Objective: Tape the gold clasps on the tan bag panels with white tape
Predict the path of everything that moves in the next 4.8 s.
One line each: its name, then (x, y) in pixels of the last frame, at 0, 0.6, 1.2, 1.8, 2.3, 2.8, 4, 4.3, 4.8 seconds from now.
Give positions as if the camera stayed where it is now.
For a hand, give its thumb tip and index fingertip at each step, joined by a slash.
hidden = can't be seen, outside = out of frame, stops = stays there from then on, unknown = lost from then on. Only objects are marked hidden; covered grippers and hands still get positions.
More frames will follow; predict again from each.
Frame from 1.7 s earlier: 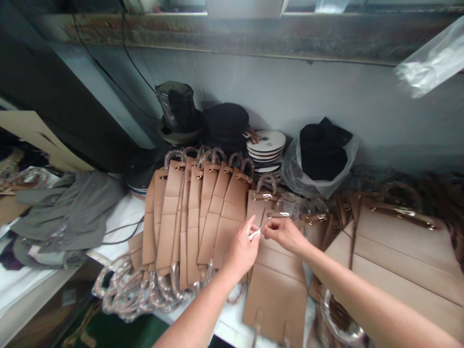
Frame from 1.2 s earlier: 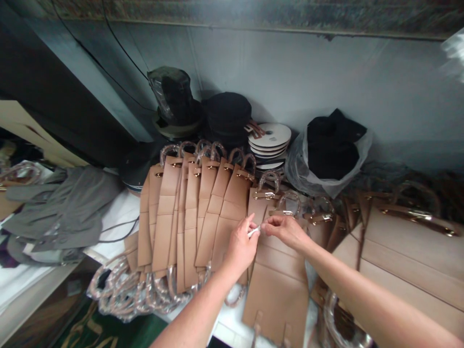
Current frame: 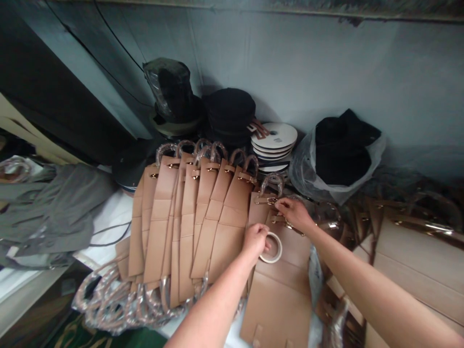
white tape roll: (270, 247) (270, 247) (269, 245) (252, 241) (243, 241) (231, 256) outside outside (310, 303)
tan bag panel with gold clasp: (281, 285) (281, 285) (281, 285) (276, 280) (271, 271) (262, 263) (401, 291) (406, 281) (406, 281)
left hand: (268, 228)/(270, 231) (268, 228)/(269, 231) (264, 226)/(265, 230) (251, 223)/(251, 223) (247, 224)/(246, 227) (238, 237)/(239, 234) outside outside/(344, 337) (317, 305)/(319, 278)
right hand: (277, 204)/(276, 207) (274, 202)/(273, 205) (273, 203)/(272, 206) (297, 228)/(300, 225) (309, 219)/(309, 224) (282, 216)/(285, 217) outside outside (328, 298)/(327, 307)

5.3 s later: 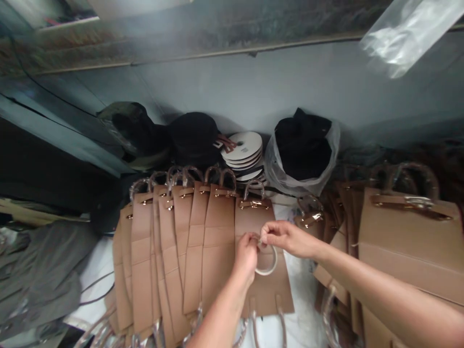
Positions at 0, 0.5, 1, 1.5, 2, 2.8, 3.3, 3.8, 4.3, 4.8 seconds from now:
white tape roll: (265, 259) (259, 249) (259, 248) (257, 251) (252, 251) (254, 246) stops
left hand: (257, 236)/(259, 241) (255, 231)/(257, 237) (255, 230)/(256, 236) (252, 242)/(249, 231) (255, 251)/(254, 237) (249, 230)/(249, 234) stops
right hand: (262, 238)/(265, 243) (257, 203)/(257, 206) (256, 202)/(258, 202) (257, 209)/(257, 207) (259, 243)/(262, 249) (230, 196)/(231, 199) stops

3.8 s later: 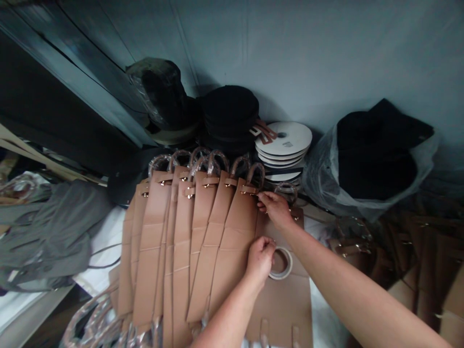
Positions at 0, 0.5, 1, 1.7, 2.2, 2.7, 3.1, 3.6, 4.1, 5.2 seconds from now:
white tape roll: (280, 262) (280, 264) (280, 263) (277, 284) (277, 302) (226, 316) (221, 296) outside hidden outside
tan bag panel with gold clasp: (284, 280) (284, 280) (284, 280) (281, 273) (289, 289) (264, 267) (250, 254) (322, 268) hidden outside
tan bag panel with gold clasp: (235, 247) (235, 247) (235, 247) (235, 247) (235, 247) (235, 247) (229, 233) hidden hidden hidden
left hand: (275, 243)/(276, 248) (275, 246)/(276, 248) (275, 244)/(276, 247) (274, 262)/(272, 267) (272, 283)/(269, 283) (222, 283)/(223, 278) (212, 273)/(216, 270) unknown
right hand: (260, 194)/(258, 197) (259, 194)/(257, 195) (257, 193)/(257, 196) (292, 211)/(295, 206) (318, 226)/(320, 214) unknown

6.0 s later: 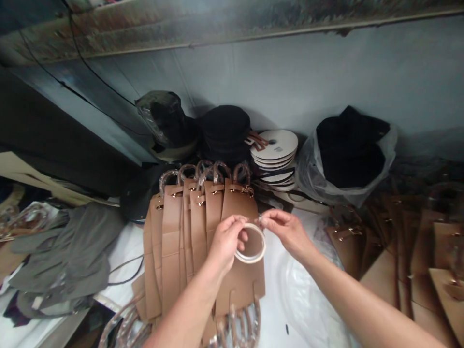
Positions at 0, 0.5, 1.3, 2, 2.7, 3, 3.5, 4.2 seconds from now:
white tape roll: (249, 243) (245, 205) (240, 200) (239, 199) (230, 233) (225, 243) (214, 252) (247, 273)
tan bag panel with gold clasp: (243, 261) (243, 261) (243, 261) (243, 261) (250, 249) (249, 249) (280, 268) (298, 280)
left hand: (248, 220)/(248, 224) (241, 193)/(243, 195) (236, 193)/(237, 194) (235, 192)/(236, 194) (224, 223)/(226, 228) (219, 230)/(221, 228) (206, 240)/(210, 243) (247, 266)/(253, 262)
right hand: (261, 220)/(260, 223) (249, 192)/(248, 194) (250, 186)/(249, 188) (247, 185)/(244, 188) (254, 200)/(258, 190) (257, 210)/(263, 210) (311, 240)/(314, 239) (253, 265)/(253, 263)

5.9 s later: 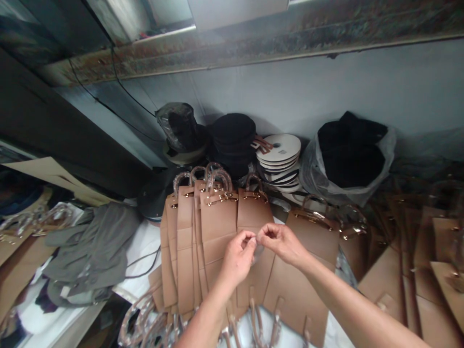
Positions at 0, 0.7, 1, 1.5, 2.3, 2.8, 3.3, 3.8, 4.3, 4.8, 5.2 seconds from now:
white tape roll: (255, 248) (260, 253) (260, 254) (259, 254) (255, 260) (255, 279) (248, 277) (219, 228) (215, 225) (211, 223) (196, 237)
left hand: (257, 238)/(257, 242) (257, 233)/(255, 241) (256, 234)/(255, 241) (255, 233)/(255, 242) (254, 259)/(259, 254) (258, 272)/(260, 271) (238, 255)/(237, 256) (221, 216)/(223, 222) (216, 215)/(218, 221) (212, 216)/(214, 222) (193, 231)/(197, 237)
right hand: (259, 238)/(260, 243) (258, 194)/(260, 196) (257, 195)/(259, 198) (256, 194)/(258, 198) (256, 255)/(260, 259) (260, 271)/(263, 275) (237, 243)/(239, 248) (224, 202)/(226, 202) (221, 200)/(225, 202) (221, 199)/(224, 198) (218, 197)/(218, 203)

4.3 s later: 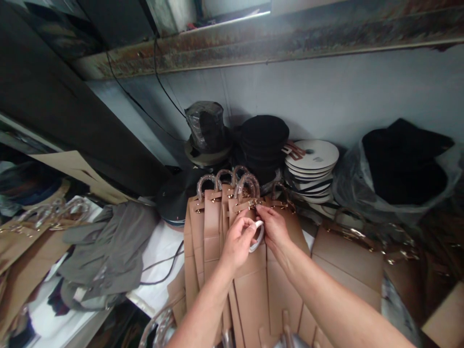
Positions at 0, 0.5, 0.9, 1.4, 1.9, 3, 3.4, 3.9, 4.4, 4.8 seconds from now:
white tape roll: (255, 236) (251, 234) (239, 249) (254, 266) (287, 283) (299, 293) (287, 296) (285, 285) (282, 283) (272, 284)
tan bag panel with gold clasp: (285, 276) (285, 276) (285, 276) (285, 266) (301, 275) (360, 308) stops
left hand: (257, 224)/(257, 231) (253, 226)/(254, 232) (236, 242)/(238, 249) (247, 251)/(245, 254) (283, 265)/(275, 263) (306, 292)/(301, 284) (290, 300)/(294, 296) (290, 285)/(289, 281) (289, 282)/(294, 288) (273, 261)/(273, 267)
right hand: (258, 206)/(259, 209) (256, 205)/(257, 204) (253, 203)/(250, 209) (295, 218)/(298, 220) (337, 230)/(319, 225) (380, 278)/(376, 259) (295, 297)/(297, 305) (298, 286)/(297, 293) (296, 281)/(297, 287) (289, 254)/(290, 261)

